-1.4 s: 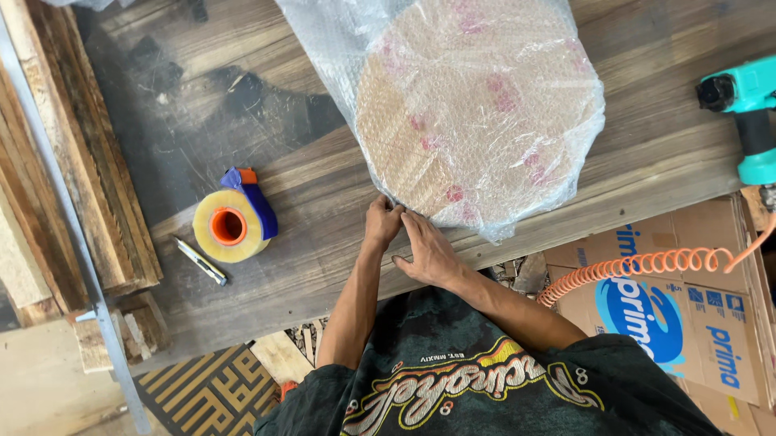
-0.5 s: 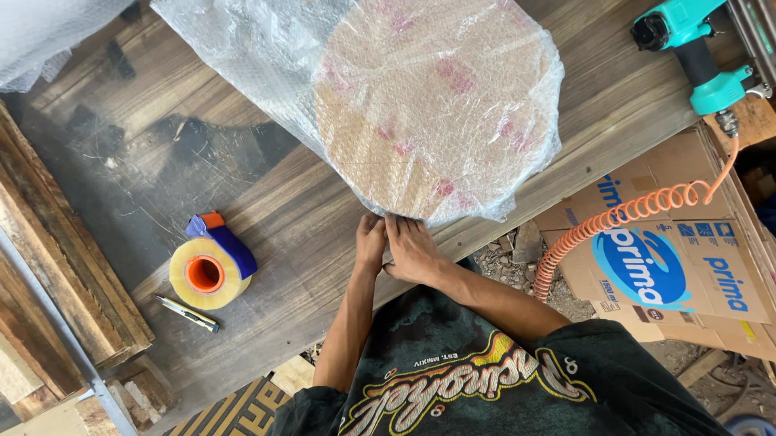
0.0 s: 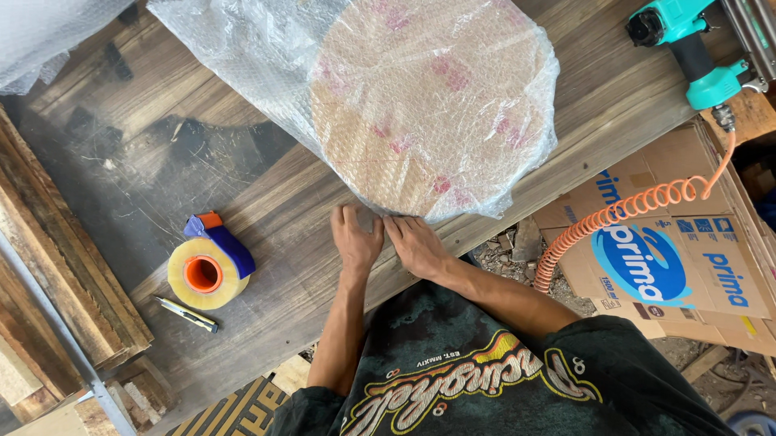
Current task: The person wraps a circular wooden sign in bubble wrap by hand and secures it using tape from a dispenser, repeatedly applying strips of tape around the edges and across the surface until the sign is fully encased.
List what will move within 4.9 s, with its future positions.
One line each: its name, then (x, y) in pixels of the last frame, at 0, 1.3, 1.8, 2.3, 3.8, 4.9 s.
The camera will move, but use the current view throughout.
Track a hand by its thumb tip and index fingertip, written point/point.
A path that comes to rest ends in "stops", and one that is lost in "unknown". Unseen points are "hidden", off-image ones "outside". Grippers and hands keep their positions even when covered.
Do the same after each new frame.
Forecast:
blue and orange tape dispenser with tape roll: (211, 265) (211, 265) (206, 263) (298, 231) (450, 243) (446, 227)
round wooden sign in bubble wrap: (429, 99) (434, 100) (438, 56) stops
left hand: (377, 217)/(365, 206) (337, 224)/(311, 190) (246, 256)/(205, 256) (336, 238)/(300, 219) (491, 314)/(481, 283) (426, 179)/(443, 144)
right hand: (397, 239)/(384, 218) (395, 236)/(396, 213) (416, 210)/(426, 185) (393, 238)/(397, 215) (453, 243)/(459, 220) (453, 225)/(441, 204)

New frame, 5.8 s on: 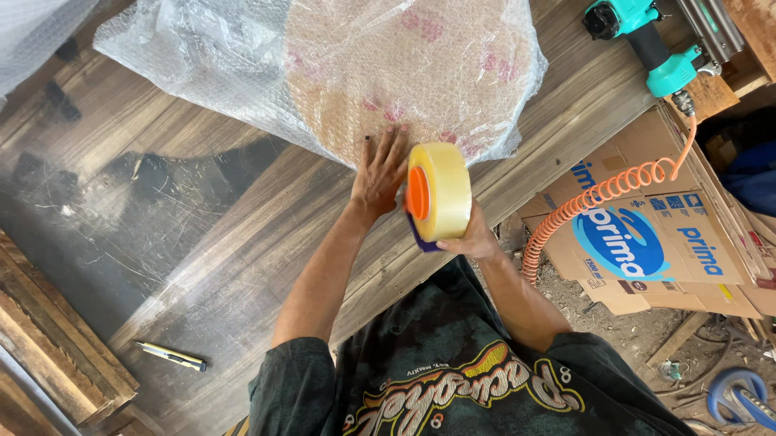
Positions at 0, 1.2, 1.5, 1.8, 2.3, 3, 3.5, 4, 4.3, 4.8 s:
blue and orange tape dispenser with tape roll: (436, 196) (455, 113) (442, 66) (428, 53) (427, 57) outside outside outside outside (472, 34)
left hand: (395, 194)/(416, 146) (404, 187)/(416, 142) (405, 186)/(414, 139) (423, 168)/(404, 131) (427, 134)/(395, 99) (415, 99)/(414, 102) (413, 104)/(414, 105) (411, 101)/(390, 94) (412, 103)/(395, 70) (446, 155)/(421, 123)
right hand: (420, 250)/(428, 195) (473, 167)/(449, 103) (462, 90)/(438, 44) (425, 62)/(426, 24) (426, 57)/(423, 24) (415, 29)/outside (389, 47)/outside (441, 21)/outside (461, 46)/outside (456, 91)/(479, 34)

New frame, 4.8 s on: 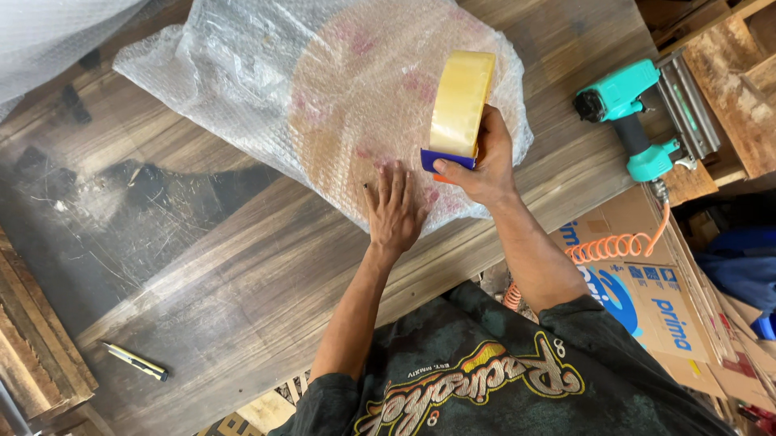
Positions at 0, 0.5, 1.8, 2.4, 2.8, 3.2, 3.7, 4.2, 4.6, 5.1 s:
blue and orange tape dispenser with tape roll: (458, 114) (488, 170) (558, 182) (559, 182) (559, 182) (558, 181) (549, 182) (555, 209) (585, 175) (603, 172)
left hand: (429, 208)/(410, 175) (429, 235)/(412, 188) (487, 205)/(464, 157) (459, 201)/(459, 154) (482, 220)/(472, 174) (492, 199)/(473, 169) (498, 192)/(472, 173) (524, 232)/(509, 214) (559, 248)/(545, 228) (568, 235)/(575, 235)
right hand: (436, 164)/(463, 116) (464, 209)/(494, 165) (521, 217)/(540, 177) (486, 213)/(489, 213) (486, 206)/(485, 203) (535, 223)/(543, 187) (536, 222)/(539, 187) (575, 235)/(566, 197) (608, 183)/(604, 167) (635, 147)/(620, 151)

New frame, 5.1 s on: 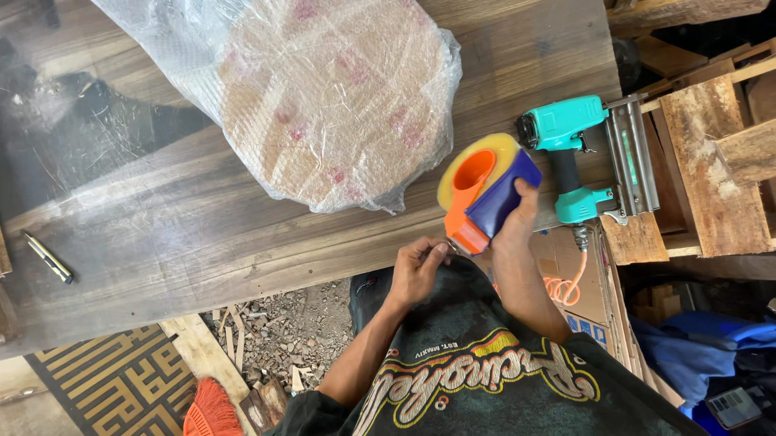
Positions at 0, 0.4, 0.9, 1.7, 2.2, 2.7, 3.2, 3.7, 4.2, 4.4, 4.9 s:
blue and orange tape dispenser with tape roll: (487, 191) (509, 169) (386, 208) (374, 140) (372, 137) (362, 122) (361, 124) (361, 113) (339, 22) (322, 11) (308, 18)
left hand: (443, 247)/(450, 249) (419, 250)/(425, 249) (402, 216)/(409, 215) (402, 204)/(402, 210) (395, 220)/(389, 215) (399, 198)/(359, 147) (394, 191)/(350, 139) (394, 193)/(351, 139) (396, 190)/(349, 135) (393, 187)/(346, 132) (352, 111)/(364, 117)
right hand: (514, 172)/(507, 174) (508, 185)/(526, 168) (389, 264)/(393, 212) (371, 172)/(380, 135) (368, 165)/(379, 132) (351, 141)/(366, 111) (349, 157)/(364, 119) (348, 138)/(363, 107) (323, 34)/outside (305, 27)/outside (295, 62)/(319, 10)

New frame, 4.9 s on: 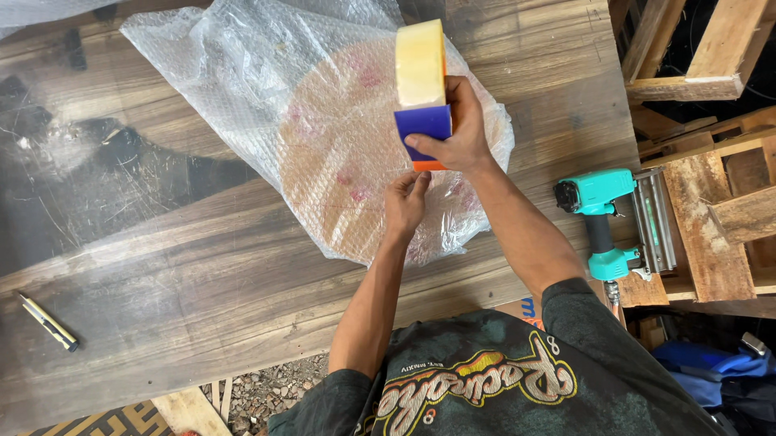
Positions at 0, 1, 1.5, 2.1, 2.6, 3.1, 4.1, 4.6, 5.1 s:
blue and orange tape dispenser with tape roll: (422, 94) (465, 84) (512, 120) (560, 196) (537, 230) stops
round wooden sign in bubble wrap: (388, 148) (388, 148) (388, 148) (388, 148) (392, 143) (395, 142) (364, 161) (316, 192) (316, 192)
left hand: (429, 172)/(437, 177) (434, 178)/(431, 173) (430, 175)/(420, 164) (428, 178)/(424, 154) (449, 178)/(411, 153) (500, 197)/(483, 152) (457, 226)/(457, 180) (445, 243)/(435, 196) (441, 243)/(429, 198)
right hand: (410, 136)/(435, 89) (426, 137)/(469, 98) (472, 167)/(519, 134) (515, 225)/(560, 204) (497, 253)/(524, 226) (499, 202)/(502, 186) (474, 231)/(471, 227) (476, 252)/(476, 231) (502, 259)/(520, 218)

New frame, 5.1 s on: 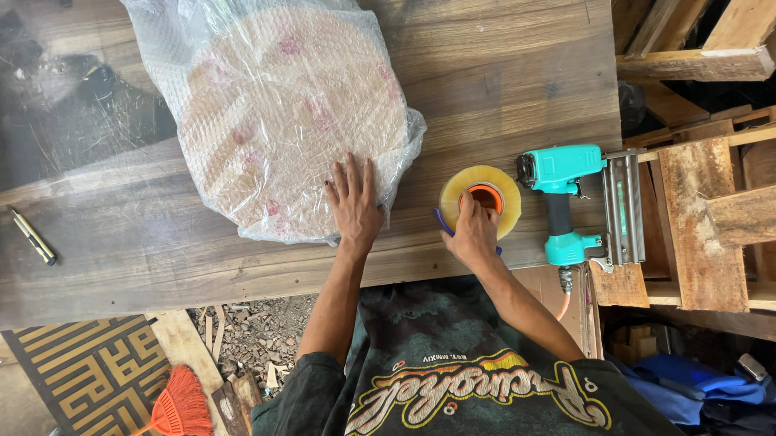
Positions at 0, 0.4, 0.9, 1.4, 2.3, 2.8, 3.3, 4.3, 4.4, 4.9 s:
blue and orange tape dispenser with tape roll: (480, 205) (443, 209) (398, 225) (350, 208) (303, 195) (270, 231) (243, 212) (221, 166) (218, 163) (224, 155)
left hand: (380, 210)/(366, 161) (367, 218)/(354, 172) (334, 253)/(311, 210) (377, 276)/(365, 240) (326, 326)/(334, 322) (354, 262)/(357, 261) (327, 241)/(330, 236) (343, 253)/(331, 252) (336, 261)/(323, 260) (301, 210)/(265, 185)
right hand: (443, 234)/(465, 192) (423, 244)/(446, 190) (390, 256)/(406, 190) (350, 219)/(374, 157) (293, 199)/(317, 147) (275, 258)/(286, 191) (256, 242)/(256, 171) (224, 188)/(231, 122) (221, 184)/(228, 119) (228, 188)/(236, 123)

